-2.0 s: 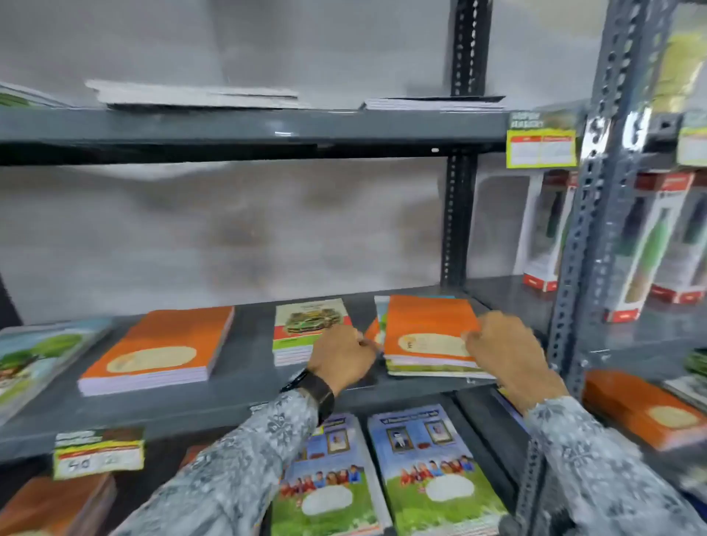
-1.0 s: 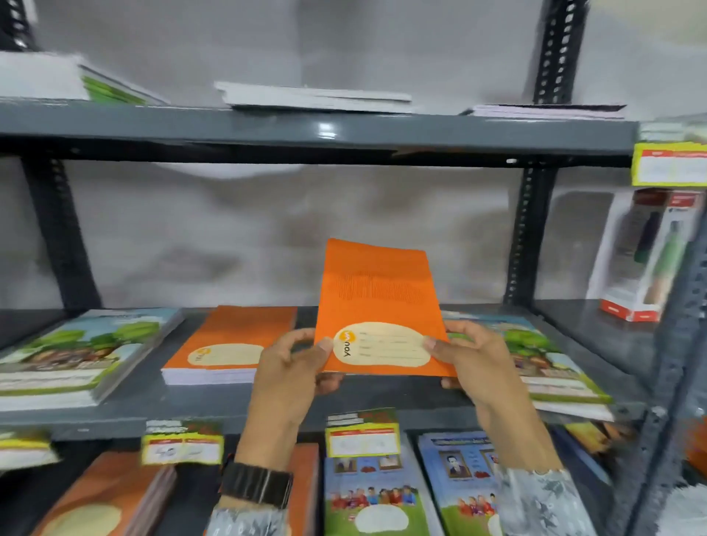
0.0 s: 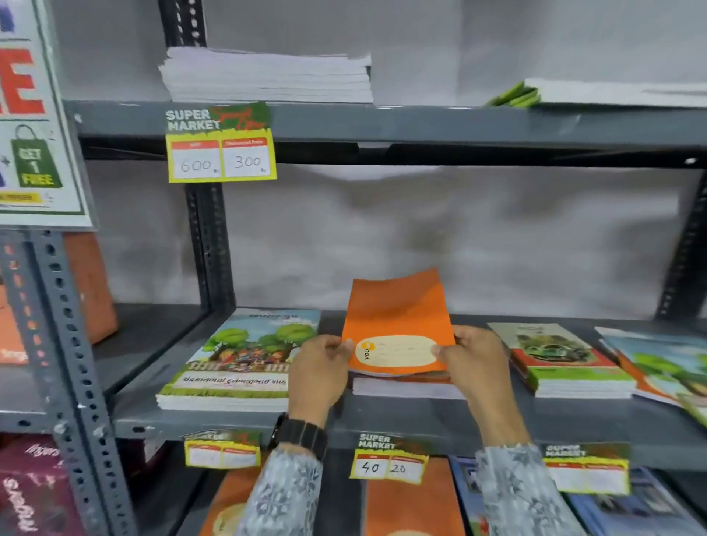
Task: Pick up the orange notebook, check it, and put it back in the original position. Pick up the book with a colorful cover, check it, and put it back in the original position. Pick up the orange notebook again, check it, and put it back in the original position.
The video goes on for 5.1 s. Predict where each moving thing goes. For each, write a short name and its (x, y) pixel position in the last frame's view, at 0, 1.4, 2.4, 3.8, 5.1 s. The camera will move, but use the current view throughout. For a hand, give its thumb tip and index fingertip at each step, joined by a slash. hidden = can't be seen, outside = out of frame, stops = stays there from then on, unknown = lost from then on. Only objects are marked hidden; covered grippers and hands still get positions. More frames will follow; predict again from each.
orange notebook: (398, 325) (423, 343) (423, 343) (423, 343) hidden
colorful book with trees and children on the cover: (665, 368) outside (292, 337) hidden (351, 336)
orange notebook: (627, 374) (627, 374) hidden (700, 379) (457, 316)
left hand: (353, 335)/(351, 346) outside/(694, 396) (213, 371)/(227, 346) outside/(673, 384) (446, 330)/(449, 304)
right hand: (435, 356)/(426, 348) outside (347, 372)/(347, 348) outside (534, 357)/(535, 323)

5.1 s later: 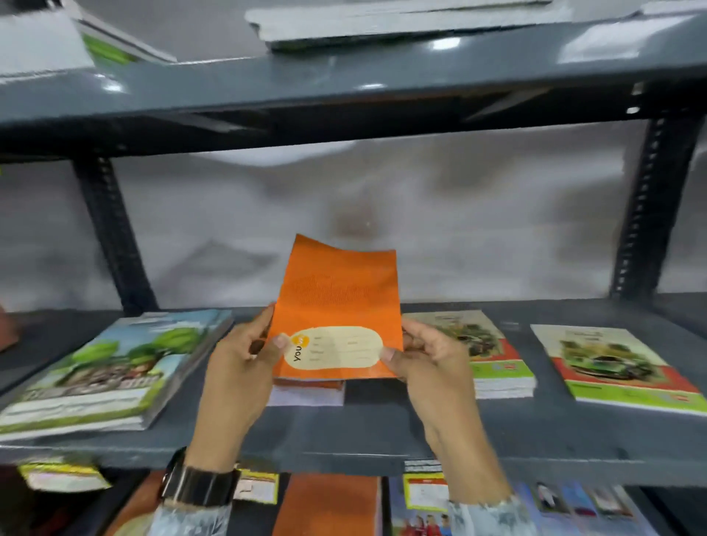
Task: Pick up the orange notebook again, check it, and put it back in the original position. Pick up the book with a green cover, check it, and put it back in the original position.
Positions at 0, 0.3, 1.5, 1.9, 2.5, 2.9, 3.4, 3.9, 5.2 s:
orange notebook: (338, 312) (297, 334) (284, 341) stops
small book with a green car cover: (613, 366) (613, 366) (622, 361) (611, 330) (457, 330) (457, 334) stops
left hand: (282, 334)/(289, 303) (242, 345)/(248, 347) (584, 357)/(575, 368) (571, 336)/(558, 315) (420, 333)/(410, 316) (438, 371)/(437, 339) (428, 371)/(416, 344) (426, 372)/(412, 354) (427, 375)/(413, 341)
right hand: (384, 359)/(383, 320) (325, 359)/(320, 351) (660, 381)/(675, 390) (651, 365)/(654, 336) (477, 344)/(482, 314) (512, 357)/(503, 342) (518, 367)/(511, 353) (527, 365)/(516, 355) (523, 358)/(508, 356)

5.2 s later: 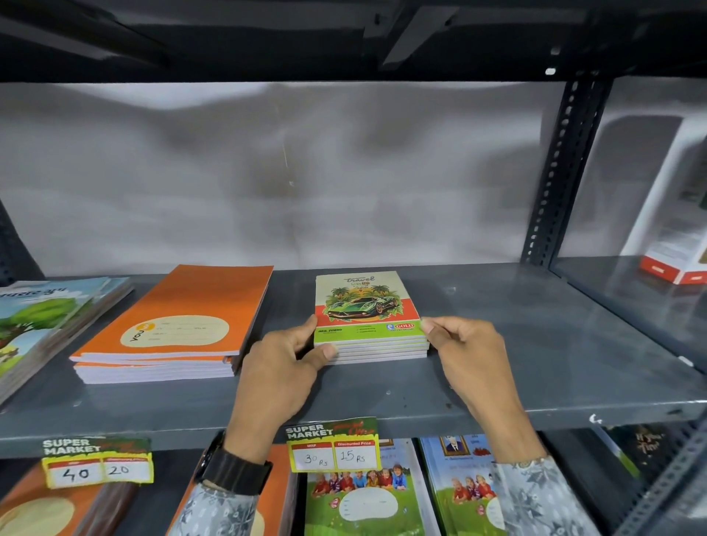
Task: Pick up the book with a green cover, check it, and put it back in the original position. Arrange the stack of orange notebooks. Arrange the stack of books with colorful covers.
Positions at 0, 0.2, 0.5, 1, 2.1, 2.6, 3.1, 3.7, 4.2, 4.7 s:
colorful book with trees and children on the cover: (28, 324) (28, 324) (28, 324) (28, 324) (28, 324) (28, 324) (28, 324) (28, 324) (63, 332) (81, 330)
left hand: (332, 343)/(322, 308) (332, 343)/(323, 308) (345, 353)/(326, 299) (347, 345)/(327, 307) (101, 364)/(110, 332) (87, 357)/(84, 318) (92, 359)/(78, 319) (91, 358)/(80, 314) outside outside
right hand: (428, 323)/(416, 321) (429, 322)/(416, 323) (400, 355)/(407, 309) (399, 355)/(410, 313) (201, 348)/(231, 321) (197, 356)/(227, 322) (209, 355)/(233, 325) (196, 364)/(221, 330) outside outside

